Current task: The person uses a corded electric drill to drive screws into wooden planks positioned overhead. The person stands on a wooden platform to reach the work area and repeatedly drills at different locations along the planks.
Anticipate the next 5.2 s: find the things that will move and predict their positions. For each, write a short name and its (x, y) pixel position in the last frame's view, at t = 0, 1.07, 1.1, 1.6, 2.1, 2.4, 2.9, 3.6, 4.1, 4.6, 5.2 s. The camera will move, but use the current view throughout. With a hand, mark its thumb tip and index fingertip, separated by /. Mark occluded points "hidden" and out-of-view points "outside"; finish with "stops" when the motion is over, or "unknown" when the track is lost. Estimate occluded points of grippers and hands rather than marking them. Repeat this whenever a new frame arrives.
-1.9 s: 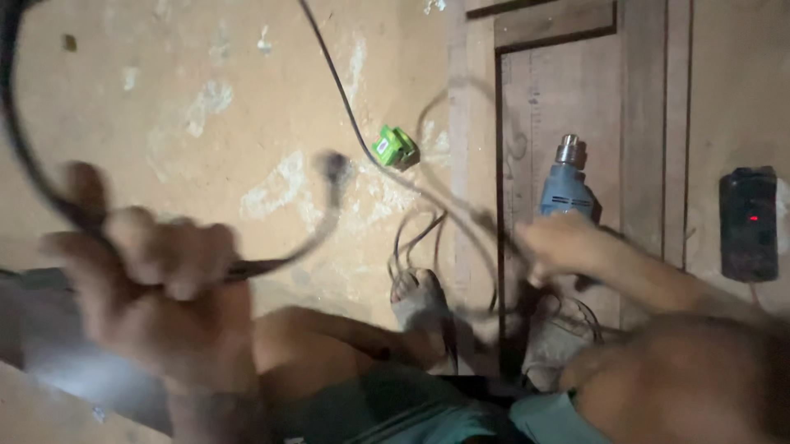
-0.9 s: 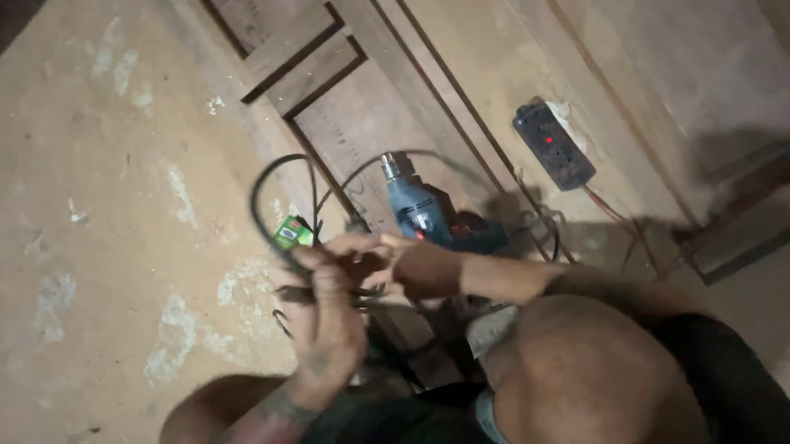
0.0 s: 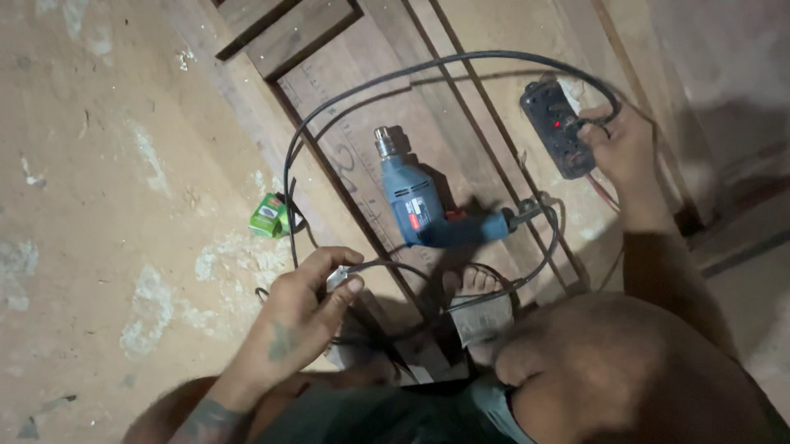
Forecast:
blue corded electric drill: (417, 207) (401, 234) (400, 234) (328, 328) (310, 390) (245, 431) (266, 394) (331, 299) (283, 299) (260, 310) (233, 315)
long metal spade drill bit: hidden (284, 222) (279, 221) (265, 174) (287, 196) (269, 184) (263, 176) (261, 181) (249, 181) (251, 180) (255, 178)
black drill power cord with plug: (401, 72) (315, 131) (312, 133) (344, 152) stops
left hand: (361, 281)/(359, 258) (281, 251)/(283, 231) (277, 251)/(279, 230) (268, 169)/(289, 159) (300, 203)/(319, 203) (280, 202)/(303, 219) (284, 205)/(304, 224) (274, 203)/(296, 219) (310, 238)/(294, 230) (317, 232)/(304, 233) (320, 227)/(305, 227)
right hand: (586, 131)/(587, 117) (463, 245)/(455, 218) (463, 243)/(453, 218) (477, 327)/(483, 289) (453, 393)/(460, 331) (427, 379)/(422, 321) (411, 365)/(409, 309) (411, 344)/(407, 299) (411, 324)/(402, 295) stops

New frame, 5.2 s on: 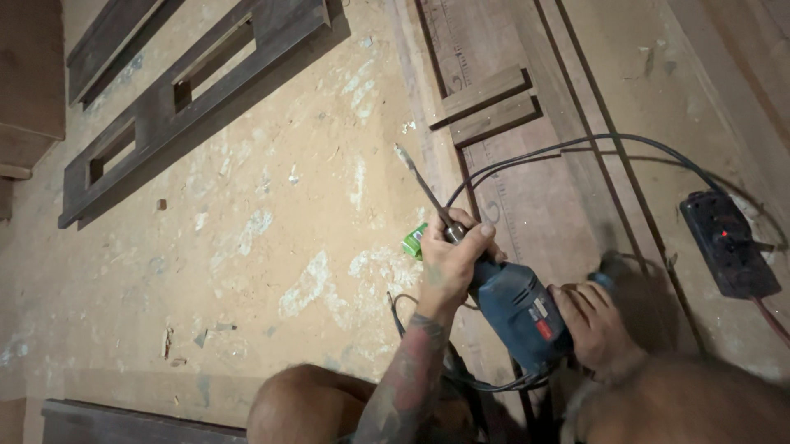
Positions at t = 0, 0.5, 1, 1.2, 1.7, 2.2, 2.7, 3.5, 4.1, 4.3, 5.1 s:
blue corded electric drill: (520, 314) (517, 313) (521, 295) (524, 316) (529, 320) (556, 316) (592, 436) outside outside outside (610, 421)
long metal spade drill bit: (422, 183) (417, 185) (414, 167) (407, 198) (409, 217) hidden hidden hidden outside hidden hidden
black drill power cord with plug: (525, 155) (525, 155) (525, 155) (525, 155) (525, 155) (611, 257) (473, 322) (469, 332) (584, 374) (598, 342) (635, 314)
left hand: (486, 227)/(468, 226) (415, 212)/(456, 207) (427, 211)/(466, 199) (464, 226)/(461, 229) (472, 245)/(463, 254) (481, 260)/(478, 231) (533, 351)/(538, 339) (505, 373)/(498, 372) (413, 412)/(415, 409) (341, 417)/(341, 411) (541, 408)/(548, 411)
right hand: (564, 317)/(555, 287) (567, 327)/(559, 293) (564, 330)/(568, 290) (567, 325)/(560, 283) (568, 330)/(560, 286) (602, 356)/(600, 302) outside/(645, 434) outside outside outside outside/(648, 430)

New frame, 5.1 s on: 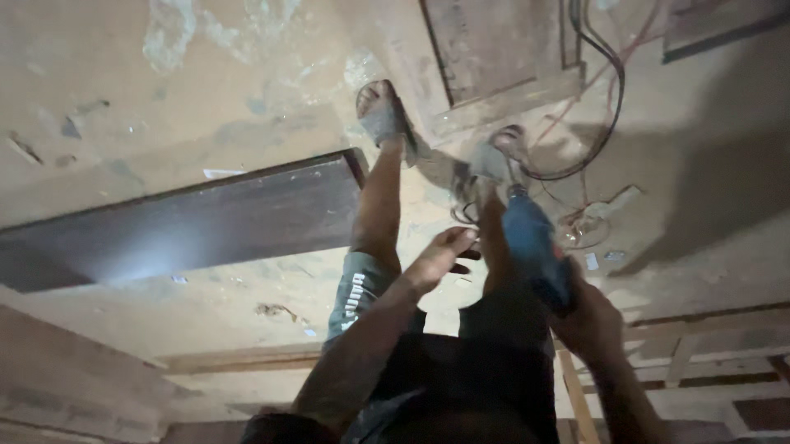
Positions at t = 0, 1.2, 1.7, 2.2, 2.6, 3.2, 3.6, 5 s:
blue corded electric drill: (536, 247) (487, 169) (492, 166) (491, 164) (492, 162) (488, 161) (444, 167) (447, 147)
long metal spade drill bit: hidden (446, 93) (450, 89) (450, 88) (450, 86) (448, 85) (426, 92) (424, 80)
black drill power cord with plug: (605, 138) (537, 82) stops
left hand: (471, 232)/(478, 235) (493, 166)/(462, 138) (493, 157)/(465, 135) (495, 154)/(465, 131) (492, 151)/(464, 129) (489, 155)/(462, 132) (448, 161)/(422, 157) (459, 142)/(449, 142)
right hand: (543, 303)/(570, 256) (501, 228)/(521, 178) (512, 226)/(530, 175) (510, 220)/(527, 170) (511, 220)/(533, 168) (505, 221)/(525, 166) (467, 201)/(463, 161) (464, 188)/(470, 138)

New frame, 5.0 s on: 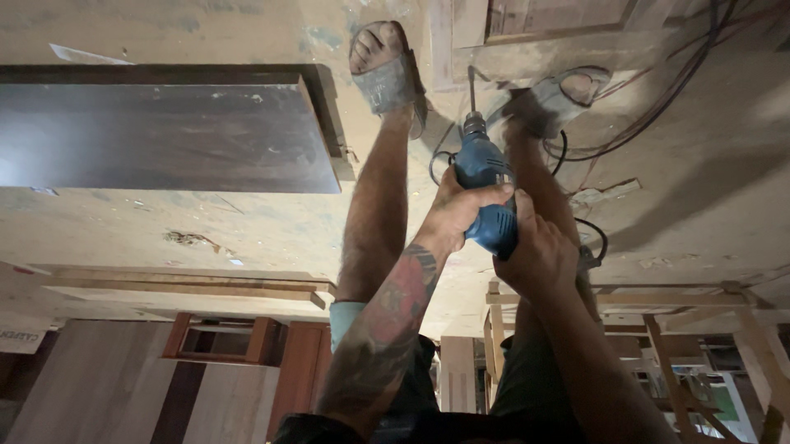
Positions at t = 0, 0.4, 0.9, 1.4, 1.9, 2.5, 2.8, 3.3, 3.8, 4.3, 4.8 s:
blue corded electric drill: (485, 185) (486, 184) (486, 184) (481, 182) (482, 179) (485, 177) (487, 176) (486, 178) (487, 184) (489, 197) (483, 321)
long metal spade drill bit: (473, 91) (473, 91) (471, 92) (468, 97) (466, 98) (467, 95) (469, 93) (469, 95) (469, 100) (469, 102) (437, 189)
left hand: (507, 188)/(482, 171) (507, 187)/(483, 170) (506, 185)/(489, 170) (500, 180)/(485, 168) (499, 175)/(485, 164) (505, 178)/(491, 164) (506, 178)/(488, 165) (504, 178)/(489, 165) (505, 178)/(487, 165) (505, 200)/(489, 177) (432, 208)/(457, 207)
right hand: (498, 237)/(523, 188) (501, 236)/(523, 187) (503, 235)/(522, 186) (502, 226)/(512, 184) (500, 215)/(509, 181) (503, 211)/(512, 174) (509, 226)/(519, 179) (504, 217)/(516, 177) (501, 214)/(512, 177) (503, 251)/(519, 202) (501, 387)/(530, 337)

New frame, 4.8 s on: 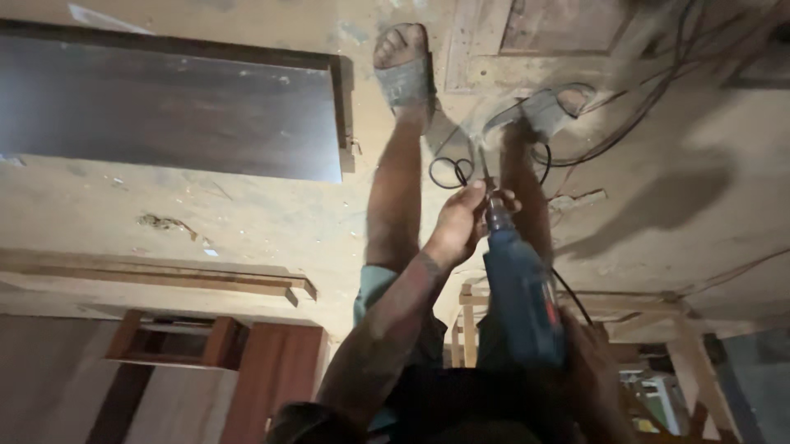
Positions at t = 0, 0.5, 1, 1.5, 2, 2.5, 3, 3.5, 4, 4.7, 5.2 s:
blue corded electric drill: (522, 294) (454, 341) (431, 334) (534, 236) (537, 199) (545, 186) (547, 185) (550, 183) stops
long metal spade drill bit: (484, 165) (420, 209) (389, 204) (518, 142) (532, 91) (533, 73) (534, 70) (538, 69) stops
black drill power cord with plug: (617, 138) (598, 139) (562, 75) (614, 106) (637, 106) stops
left hand: (479, 182)/(500, 184) (412, 164)/(419, 173) (334, 135)/(338, 125) (525, 187)/(527, 181) (549, 172)/(527, 143) (560, 155)/(543, 129) (565, 152)/(545, 126) (568, 151)/(548, 128) (571, 146)/(540, 117) (572, 146)/(544, 122) (572, 146)/(539, 117)
right hand: (535, 359)/(566, 309) (463, 399)/(495, 362) (454, 387)/(473, 344) (546, 276)/(577, 236) (550, 239)/(568, 203) (548, 231)/(575, 196) (549, 231)/(581, 194) (550, 230)/(585, 194) (552, 224)/(585, 191) stops

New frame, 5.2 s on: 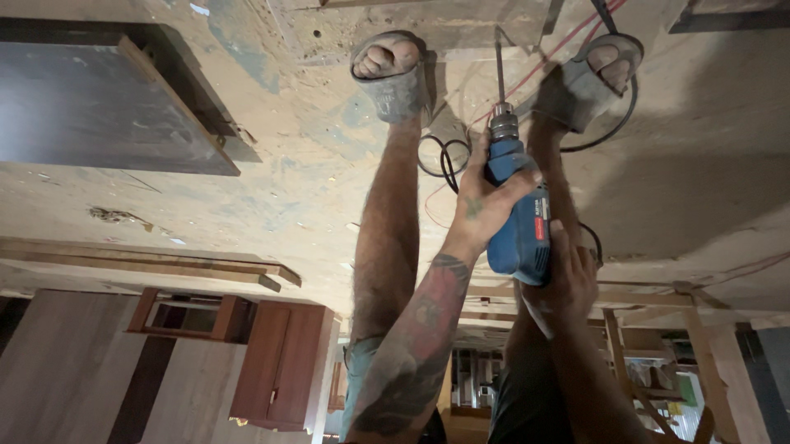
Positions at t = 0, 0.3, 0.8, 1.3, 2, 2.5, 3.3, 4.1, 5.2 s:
blue corded electric drill: (517, 210) (517, 211) (518, 211) (497, 202) (515, 188) (520, 190) (521, 186) (522, 184) (521, 177)
long metal spade drill bit: (500, 65) (500, 67) (501, 65) (487, 73) (503, 60) (506, 57) (505, 53) stops
left hand: (535, 175)/(501, 131) (537, 174)/(508, 134) (535, 176)/(502, 128) (492, 147)/(496, 138) (533, 167)/(514, 138) (541, 169)/(524, 147) (539, 163)/(520, 143) (538, 161)/(521, 143) (540, 153)/(534, 140)
right hand: (520, 256)/(557, 223) (523, 259)/(559, 223) (521, 260)/(559, 222) (530, 258)/(536, 197) (526, 252)/(559, 192) (529, 246)/(563, 187) (531, 247)/(565, 183) (534, 245)/(568, 182) (533, 237)/(569, 170)

